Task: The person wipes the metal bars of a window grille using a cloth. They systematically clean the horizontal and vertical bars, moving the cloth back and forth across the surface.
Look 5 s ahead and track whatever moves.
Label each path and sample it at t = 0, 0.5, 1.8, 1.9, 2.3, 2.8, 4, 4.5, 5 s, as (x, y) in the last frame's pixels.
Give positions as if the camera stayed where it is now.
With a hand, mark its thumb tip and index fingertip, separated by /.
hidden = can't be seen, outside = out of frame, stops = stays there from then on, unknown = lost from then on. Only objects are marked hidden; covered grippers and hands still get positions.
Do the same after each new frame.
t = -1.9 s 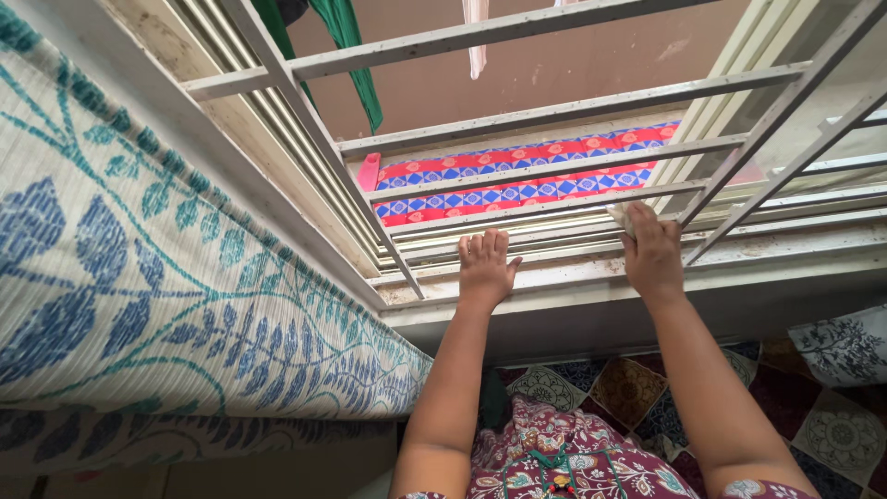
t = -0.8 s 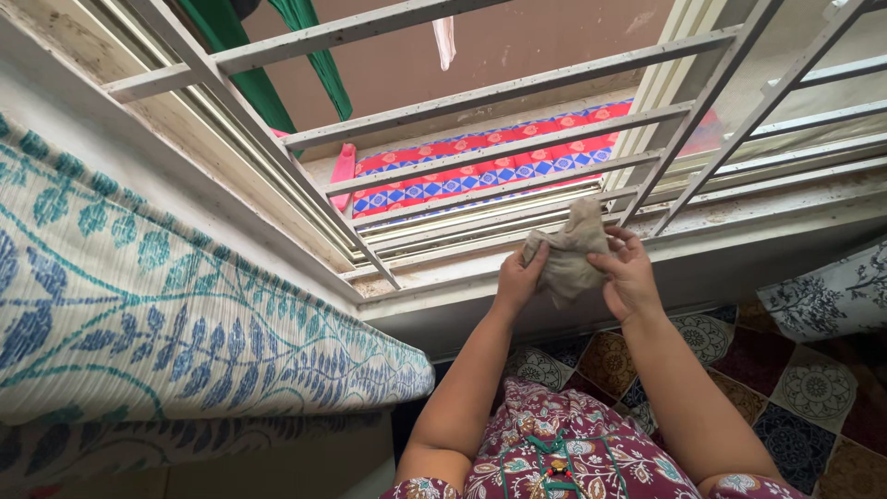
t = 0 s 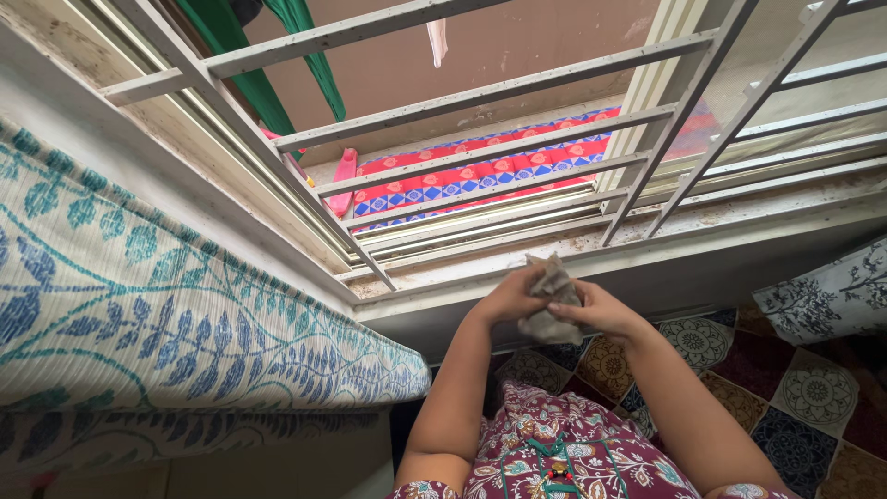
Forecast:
grey cleaning cloth: (552, 299) (553, 302) (467, 226) (510, 216) (558, 201) (430, 240) (470, 241) (530, 227) (552, 227)
left hand: (558, 303)/(560, 275) (539, 278)/(538, 252) (448, 248)/(444, 209) (448, 248)/(445, 210) (452, 254)/(452, 212) (403, 255)/(405, 232) (452, 245)/(439, 216) stops
right hand: (555, 312)/(550, 294) (567, 299)/(564, 298) (485, 227)/(477, 218) (525, 216)/(517, 210) (563, 215)/(562, 192) (383, 260)/(373, 245) (476, 277)/(452, 268) (532, 265)/(521, 231) (547, 236)/(550, 216)

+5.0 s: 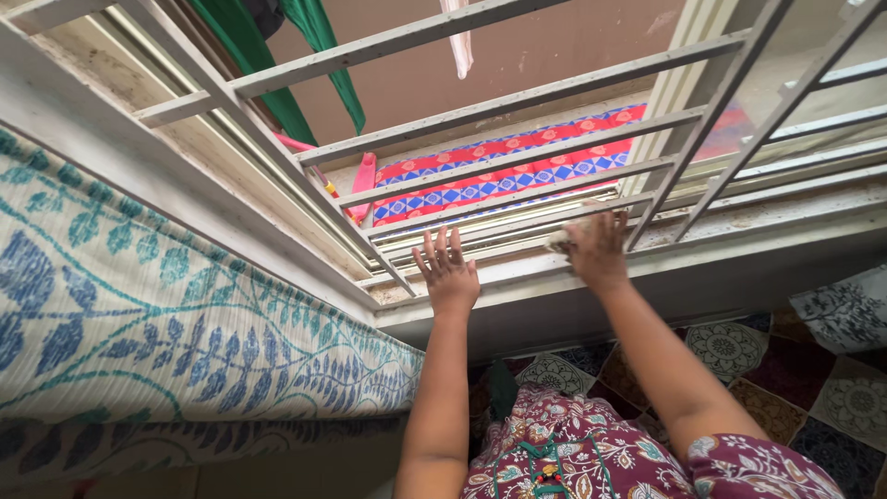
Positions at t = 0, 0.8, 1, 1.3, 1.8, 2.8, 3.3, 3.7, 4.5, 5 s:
grey cleaning cloth: (571, 238) (515, 248) (599, 232) (564, 239) (573, 237) (581, 231) (584, 228) (542, 249) (455, 291) (569, 259)
left hand: (474, 261)/(455, 229) (470, 265)/(459, 229) (472, 264)/(456, 228) (473, 265)/(456, 226) (474, 265)/(459, 228) (459, 271)/(455, 236) (431, 286)/(420, 263) (426, 287)/(416, 264) (453, 295)/(447, 277) (491, 299)/(475, 268)
right hand: (566, 247)/(569, 227) (528, 260)/(514, 243) (613, 242)/(598, 216) (581, 253)/(568, 229) (583, 232)/(589, 227) (451, 275)/(443, 252) (590, 238)/(582, 213) (566, 247)/(571, 230) (459, 304)/(448, 290) (591, 269)/(566, 258)

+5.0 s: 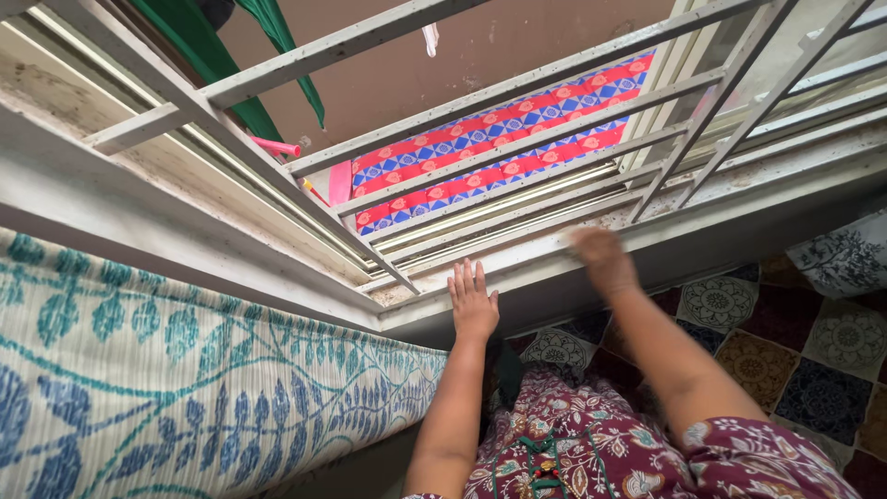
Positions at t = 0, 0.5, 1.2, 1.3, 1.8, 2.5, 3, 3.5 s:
grey cleaning cloth: (574, 241) (543, 264) (650, 142) (588, 171) (665, 147) (638, 163) (529, 151) (579, 126)
left hand: (497, 290)/(477, 261) (499, 292)/(481, 261) (514, 197)/(497, 183) (515, 197)/(499, 184) (499, 202)/(494, 190) (498, 205)/(492, 192) (499, 205)/(494, 191) (506, 207)/(489, 187)
right hand: (597, 249)/(570, 240) (553, 270)/(543, 250) (646, 166)/(649, 140) (597, 189)/(589, 163) (657, 166)/(660, 136) (634, 163)/(634, 154) (550, 163)/(540, 140) (576, 147)/(569, 118)

